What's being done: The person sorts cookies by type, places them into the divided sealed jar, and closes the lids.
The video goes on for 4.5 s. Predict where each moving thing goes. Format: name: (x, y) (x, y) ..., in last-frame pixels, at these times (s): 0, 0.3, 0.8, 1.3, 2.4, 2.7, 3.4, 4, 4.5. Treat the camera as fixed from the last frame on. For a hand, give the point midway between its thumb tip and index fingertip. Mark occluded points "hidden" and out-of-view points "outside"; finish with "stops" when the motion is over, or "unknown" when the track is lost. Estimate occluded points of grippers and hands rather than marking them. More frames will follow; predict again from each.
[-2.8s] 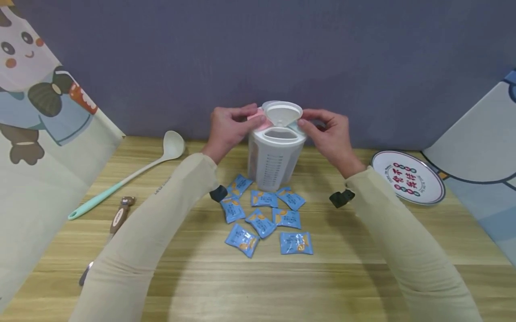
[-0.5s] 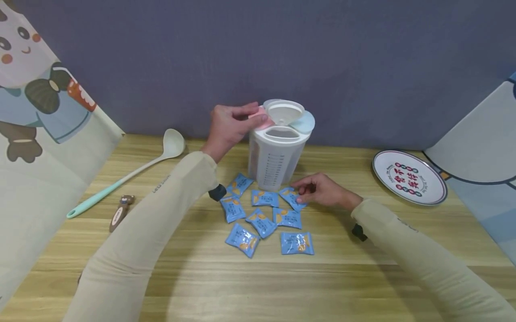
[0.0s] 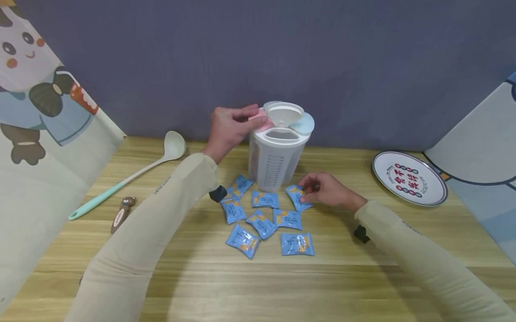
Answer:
blue cookie packet: (299, 198) (304, 195) (309, 188) (308, 173) (291, 120) (290, 126) (284, 138) (285, 138) hidden
right hand: (303, 195) (309, 190) (319, 183) (323, 168) (309, 117) (305, 122) (306, 125) (295, 138) (294, 138)

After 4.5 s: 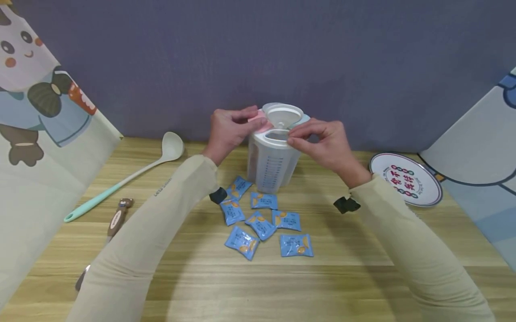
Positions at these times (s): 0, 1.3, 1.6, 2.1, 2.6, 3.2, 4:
blue cookie packet: (286, 220) (286, 220) (288, 220) (289, 220) (295, 221) (301, 211) (312, 167)
right hand: (293, 139) (300, 215) (292, 217) (290, 219) (296, 219) (308, 209) (327, 169)

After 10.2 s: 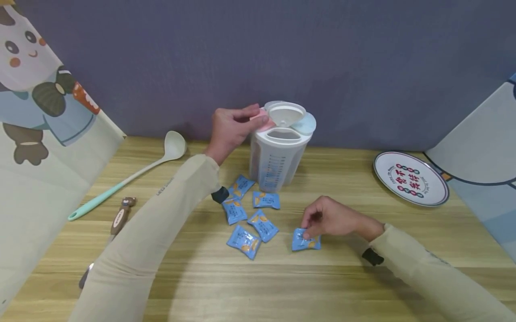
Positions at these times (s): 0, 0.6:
blue cookie packet: (306, 240) (308, 208)
right hand: (307, 237) (317, 205)

